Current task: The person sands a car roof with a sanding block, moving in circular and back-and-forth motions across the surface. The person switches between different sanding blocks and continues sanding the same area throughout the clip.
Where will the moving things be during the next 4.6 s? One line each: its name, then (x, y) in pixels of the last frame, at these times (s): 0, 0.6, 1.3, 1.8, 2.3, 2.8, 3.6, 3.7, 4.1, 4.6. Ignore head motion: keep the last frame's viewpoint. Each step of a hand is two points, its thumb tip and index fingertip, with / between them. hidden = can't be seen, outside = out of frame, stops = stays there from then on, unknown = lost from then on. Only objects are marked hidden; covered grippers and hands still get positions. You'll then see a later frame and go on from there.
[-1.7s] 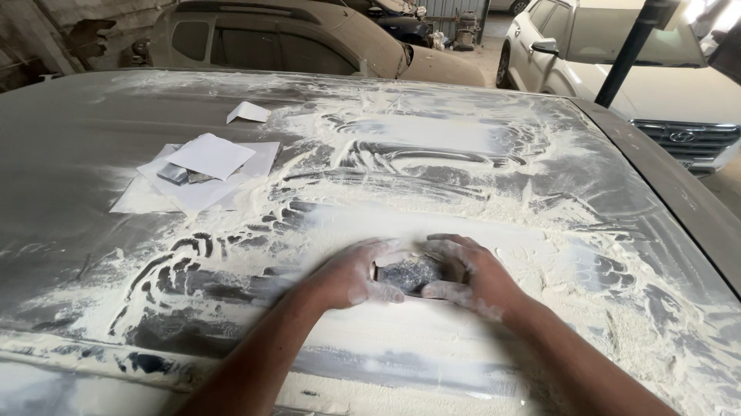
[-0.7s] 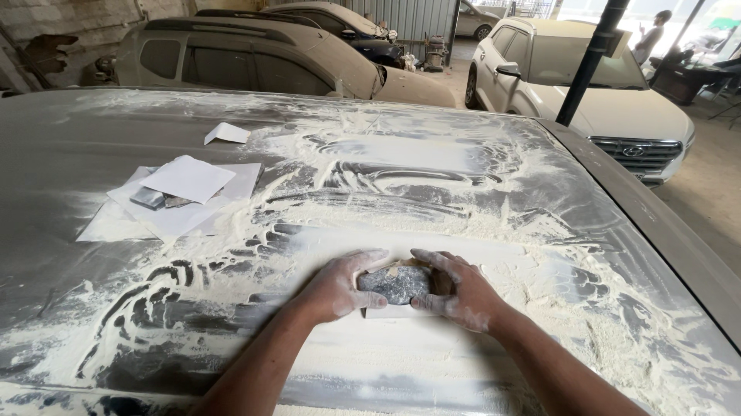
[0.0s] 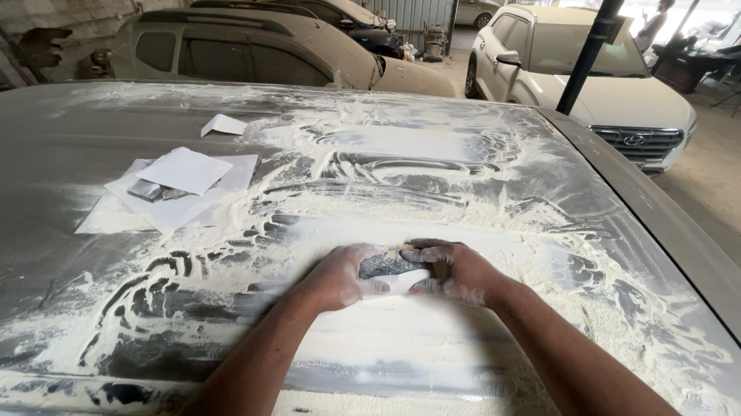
dark sanding block wrapped in white sandpaper: (394, 270) (393, 267) (388, 269) (376, 291) (348, 263) (334, 291) (322, 266) (324, 263) (355, 283) (395, 276)
left hand: (390, 292)/(382, 249) (387, 289)/(390, 245) (379, 290)/(384, 254) (346, 300)/(369, 262) (340, 286)/(345, 249) (322, 296)/(325, 259) (299, 292)/(311, 262) (303, 286)/(310, 260) (336, 291)/(341, 259) (377, 285)/(383, 258)
right hand: (413, 292)/(400, 250) (423, 291)/(410, 267) (411, 291)/(406, 271) (400, 292)/(388, 268) (378, 293)/(373, 273) (350, 293)/(349, 268) (343, 296)/(343, 271) (347, 293)/(346, 270) (374, 296)/(375, 271) (420, 285)/(414, 277)

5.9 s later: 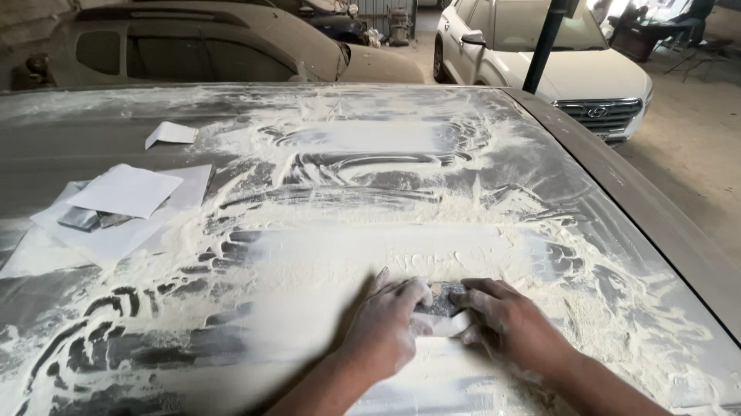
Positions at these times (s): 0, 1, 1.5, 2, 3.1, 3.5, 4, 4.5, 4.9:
dark sanding block wrapped in white sandpaper: (442, 307) (614, 312) (616, 310) (612, 300) (379, 402) (384, 395) (384, 355) (420, 301) (526, 282)
left hand: (425, 308)/(430, 281) (533, 408)/(471, 319) (395, 378)/(354, 317) outside/(397, 350) (394, 388)/(373, 359) (385, 349)/(372, 358) (379, 337)/(369, 349) (362, 271)/(333, 248) (468, 261)/(431, 223)
right hand: (457, 296)/(448, 285) (648, 336)/(642, 314) (651, 333)/(642, 317) (653, 322)/(642, 307) outside/(368, 369) (375, 405)/(362, 362) (376, 388)/(362, 336) (442, 336)/(443, 299) (530, 309)/(548, 280)

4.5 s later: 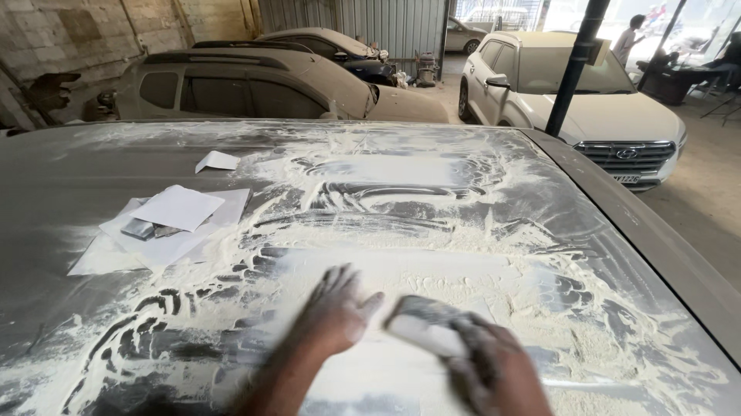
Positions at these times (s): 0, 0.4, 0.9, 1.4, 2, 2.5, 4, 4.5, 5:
dark sanding block wrapped in white sandpaper: (433, 327) (544, 319) (545, 303) (473, 281) (475, 253) (483, 239) (434, 246) (400, 248) (352, 226)
left hand: (380, 294)/(353, 272) (483, 292)/(447, 254) (414, 282)/(389, 250) (366, 272)/(335, 244) (370, 269)/(342, 242) (375, 268)/(350, 241) (366, 265)/(338, 236) (295, 262)/(280, 240) (299, 262)/(288, 233)
right hand: (454, 364)/(456, 327) (548, 347)/(567, 318) (534, 318)/(548, 287) (467, 308)/(461, 266) (457, 251)/(464, 241) (468, 243)/(476, 238) (416, 240)/(427, 233) (378, 242)/(390, 240) (335, 235)/(353, 236)

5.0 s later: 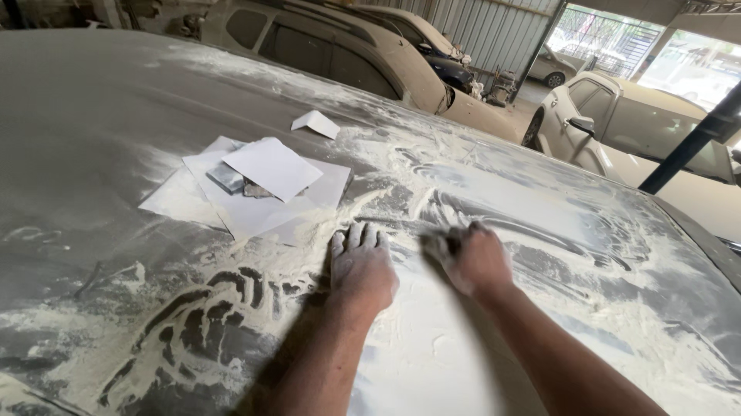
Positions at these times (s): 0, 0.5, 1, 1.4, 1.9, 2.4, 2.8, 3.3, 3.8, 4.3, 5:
dark sanding block wrapped in white sandpaper: (453, 247) (441, 286) (606, 331) (545, 326) (596, 345) (733, 407) outside (687, 401) (658, 392) (683, 370) (562, 344)
left hand: (384, 268)/(377, 230) (393, 270)/(383, 231) (380, 262)/(366, 230) (402, 263)/(389, 232) (400, 267)/(388, 235) (449, 296)/(419, 249) outside/(693, 379) (518, 334)/(484, 277) (474, 301)/(441, 253) (491, 294)/(464, 248) (567, 381)/(573, 335)
right hand: (433, 251)/(447, 257) (426, 259)/(437, 241) (589, 318)/(596, 319) (540, 313)/(543, 309) (562, 319)/(571, 319) outside outside (668, 374)/(670, 359) (634, 351)/(635, 345) (655, 350)/(662, 368) outside

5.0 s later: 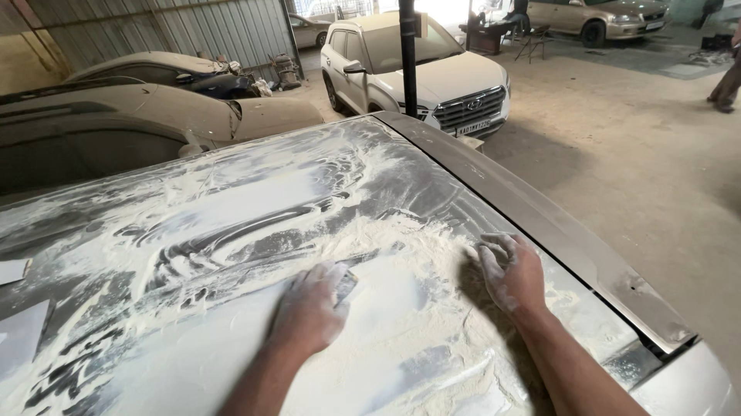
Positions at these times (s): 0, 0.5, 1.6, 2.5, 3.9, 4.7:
dark sanding block wrapped in white sandpaper: (333, 285) (333, 285) (355, 277) (381, 247) (337, 280) (328, 251)
left hand: (349, 309)/(339, 272) (355, 297)/(358, 279) (381, 287)/(374, 271) (396, 261)/(383, 263) (363, 281)/(359, 261) (354, 261)/(346, 254)
right hand: (480, 250)/(480, 237) (472, 260)/(473, 245) (465, 256)/(466, 243) (458, 263)/(458, 248) stops

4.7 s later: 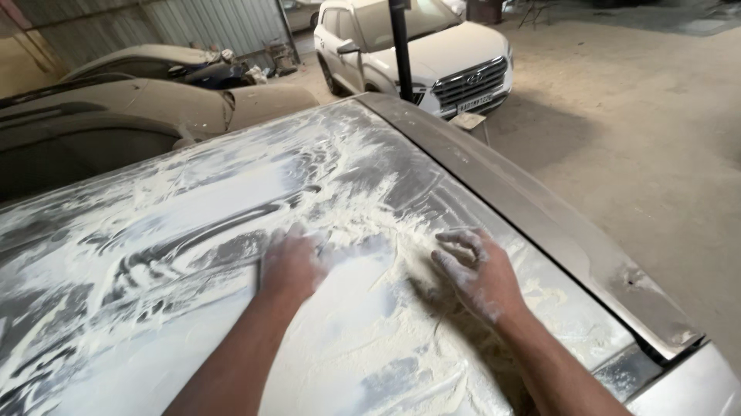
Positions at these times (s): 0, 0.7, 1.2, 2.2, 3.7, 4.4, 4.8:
dark sanding block wrapped in white sandpaper: (302, 252) (265, 258) (258, 308) (213, 324) (314, 333) outside outside
left hand: (330, 261)/(324, 254) (292, 269)/(277, 262) (288, 299)/(288, 275) (242, 314)/(238, 291) (332, 346)/(327, 330) outside outside
right hand: (438, 262)/(440, 246) (426, 270)/(427, 253) (427, 273)/(426, 255) (419, 273)/(418, 259) (426, 272)/(433, 243) outside/(174, 328) (343, 296)/(369, 239)

